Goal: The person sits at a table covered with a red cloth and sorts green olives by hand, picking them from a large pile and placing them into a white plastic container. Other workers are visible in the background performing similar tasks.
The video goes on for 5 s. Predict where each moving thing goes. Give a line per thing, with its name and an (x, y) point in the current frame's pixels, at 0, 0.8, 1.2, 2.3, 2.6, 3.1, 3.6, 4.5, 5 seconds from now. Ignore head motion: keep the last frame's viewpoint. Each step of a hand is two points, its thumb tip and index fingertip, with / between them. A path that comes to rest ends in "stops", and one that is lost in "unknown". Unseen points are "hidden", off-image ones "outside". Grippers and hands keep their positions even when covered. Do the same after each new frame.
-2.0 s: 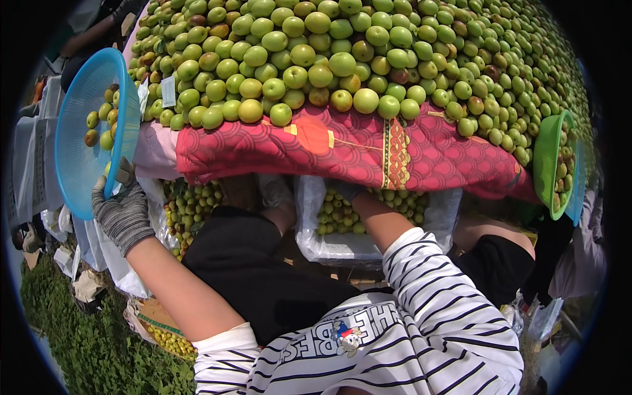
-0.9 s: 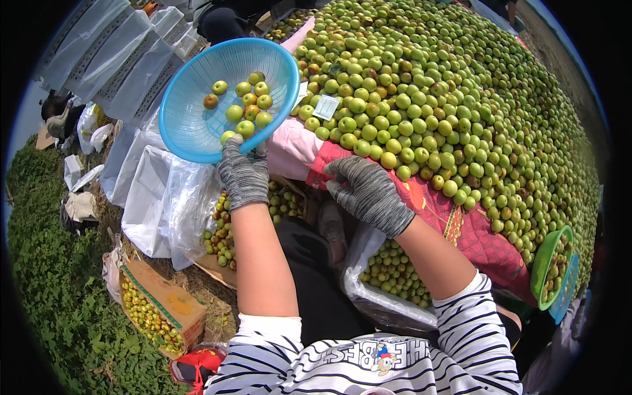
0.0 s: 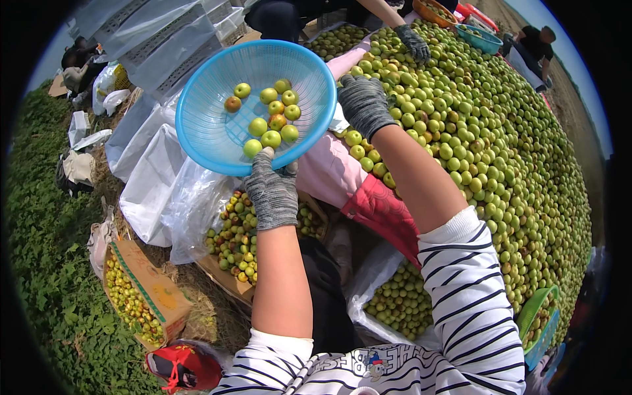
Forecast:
blue plastic basket: (256, 108) (305, 101) (341, 111) (340, 97) stops
small white paper packet: hidden (411, 120) (406, 299) hidden hidden hidden hidden hidden hidden
small white paper packet: (338, 119) (395, 123) (392, 300) (371, 307) stops
armful of green olives: hidden hidden hidden (518, 204) (518, 204) (534, 164) (524, 172) (521, 194) (501, 195)
left hand: (266, 146)/(260, 144) (298, 143)/(293, 136) (315, 130)/(315, 136) (512, 152)/(511, 141) (517, 121)/(518, 104) (523, 106)/(524, 99) (530, 136)/(525, 137) (536, 170)/(525, 173) (528, 168)/(514, 160)
right hand: (347, 98)/(343, 94) (407, 138)/(410, 133) (399, 305)/(405, 301) (548, 223)/(551, 219) (553, 189)/(561, 185) (556, 162)/(560, 159) (541, 162)/(534, 159) (545, 178)/(532, 164) (522, 185)/(518, 164)

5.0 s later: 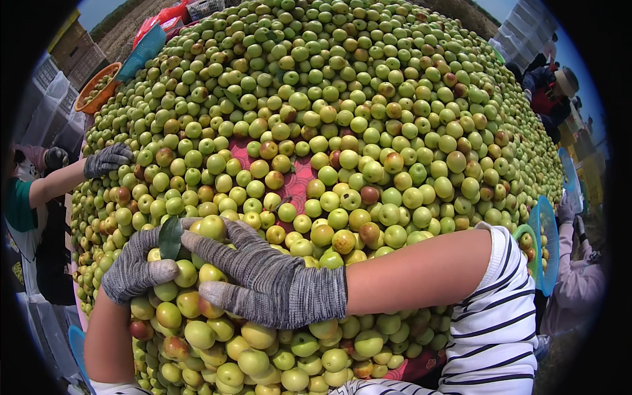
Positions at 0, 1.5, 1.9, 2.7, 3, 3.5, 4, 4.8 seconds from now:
armful of green olives: (222, 316) (277, 338) (277, 338) (277, 338) hidden hidden hidden hidden
dark red olive: hidden (258, 323) (284, 386) outside outside outside outside hidden
left hand: (174, 274)/(192, 227) (190, 223)/(188, 214) (257, 314)/(242, 289) outside outside outside outside outside
right hand: (211, 292)/(194, 237) (359, 372)/(350, 364) (357, 353)/(350, 350) outside outside outside outside outside

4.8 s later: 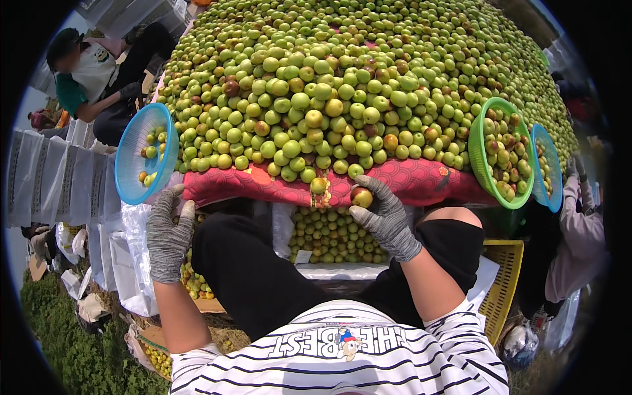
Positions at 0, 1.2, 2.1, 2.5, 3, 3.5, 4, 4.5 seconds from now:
handful of green olives: hidden hidden hidden (327, 168) (327, 168) (332, 174) (332, 223) hidden
left hand: (187, 207)/(177, 191) (315, 196)/(303, 161) (316, 199)/(308, 179) (299, 175)/(292, 154) (323, 199)/(303, 153) (337, 206)/(320, 152) (335, 247)/(325, 199) (313, 193)/(297, 153)
right hand: (351, 213)/(357, 180) (352, 192)/(368, 162) (356, 198)/(363, 181) (346, 191)/(358, 154) (335, 191)/(346, 148) (354, 155)/(337, 153) (349, 204)/(334, 202) (346, 185)/(352, 166)

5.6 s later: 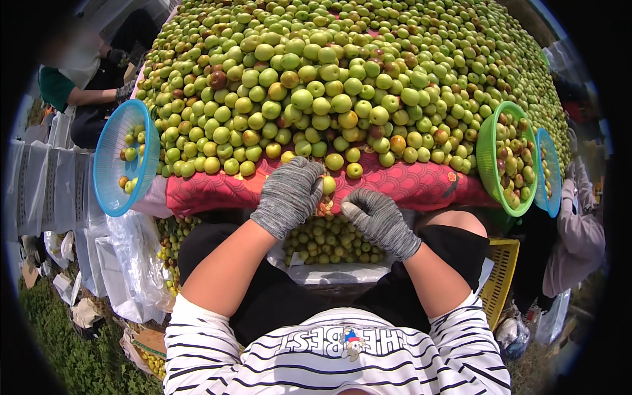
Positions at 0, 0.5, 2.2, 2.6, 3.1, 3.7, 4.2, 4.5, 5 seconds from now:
dark red olive: (217, 80) (217, 80) (217, 80) (217, 80) (306, 129) hidden hidden hidden hidden
yellow olive with brown patch: hidden hidden hidden hidden hidden (325, 164) (335, 165) (464, 126) hidden
reddish-brown olive: hidden hidden hidden hidden hidden (354, 166) (359, 177) (452, 146) hidden
left hand: (325, 186)/(317, 175) (307, 143)/(297, 139) (279, 142)/(269, 123) (218, 89)/(205, 78) (313, 143)/(301, 110) (333, 181)/(328, 149) (328, 180)/(334, 148) (314, 171)/(319, 143) (304, 204)/(289, 162)
right hand: (344, 208)/(347, 205) (352, 175)/(355, 168) (377, 153)/(381, 138) (369, 160)/(378, 136) (358, 154)/(347, 149) (346, 187)/(354, 150) (346, 188)/(345, 155) (466, 135)/(457, 126) (394, 177)/(407, 149)

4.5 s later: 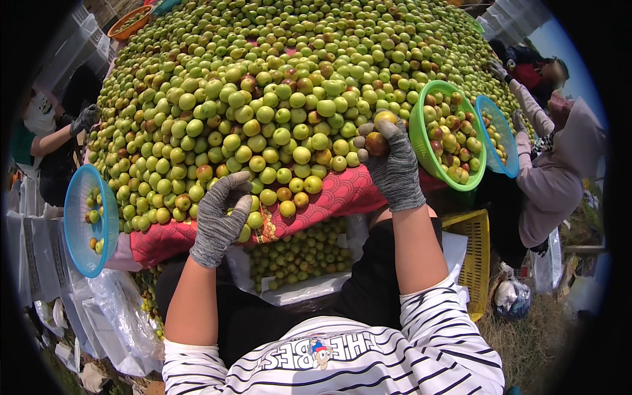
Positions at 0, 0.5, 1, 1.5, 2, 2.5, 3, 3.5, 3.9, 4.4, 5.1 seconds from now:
handful of green olives: hidden (273, 200) (273, 211) (274, 207) (285, 246) hidden hidden hidden hidden hidden hidden
handful of green olives: hidden hidden hidden hidden hidden hidden (247, 186) (271, 216) (297, 260) hidden hidden
left hand: (248, 202)/(246, 176) (252, 233)/(229, 197) (269, 238)/(242, 192) (285, 236)/(256, 180) (293, 276)/(277, 220) (243, 234)/(229, 214) (256, 216)/(228, 177) (279, 247)/(264, 197) (295, 284)/(287, 243) (244, 180)/(223, 155) (246, 201)/(229, 175)
right hand: (387, 129)/(379, 122) (327, 188)/(336, 158) (285, 226)/(282, 183) (286, 190)/(278, 176) (294, 222)/(281, 220) (293, 231)/(291, 214) (290, 173)/(276, 159) (298, 198)/(282, 187) (314, 239)/(303, 238) (276, 194)/(274, 180) (277, 206)/(275, 189)

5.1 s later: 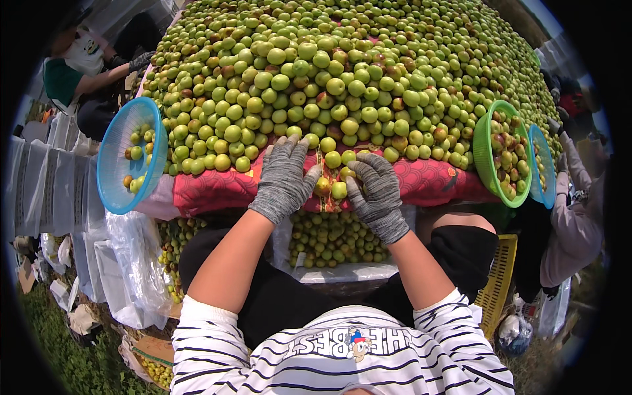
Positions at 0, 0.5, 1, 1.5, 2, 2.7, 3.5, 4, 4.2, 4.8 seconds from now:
handful of green olives: hidden (348, 175) (348, 175) (340, 179) (344, 158) (351, 229) hidden hidden hidden hidden
left hand: (314, 168)/(302, 138) (300, 144)/(292, 122) (144, 208)/(130, 200) (328, 210)/(302, 146) (346, 194)/(327, 130) (341, 259)/(345, 203) (278, 142)/(272, 121) (275, 121)/(261, 92) (292, 127)/(286, 98) (320, 171)/(335, 142)
right hand: (348, 178)/(350, 161) (329, 118)/(328, 94) (391, 176)/(396, 160) (390, 166)/(380, 155) (372, 143)/(356, 128) (377, 221)/(364, 204) (323, 258)/(316, 227) (369, 237)/(370, 207) (364, 234)/(365, 225) (344, 175)/(346, 143)

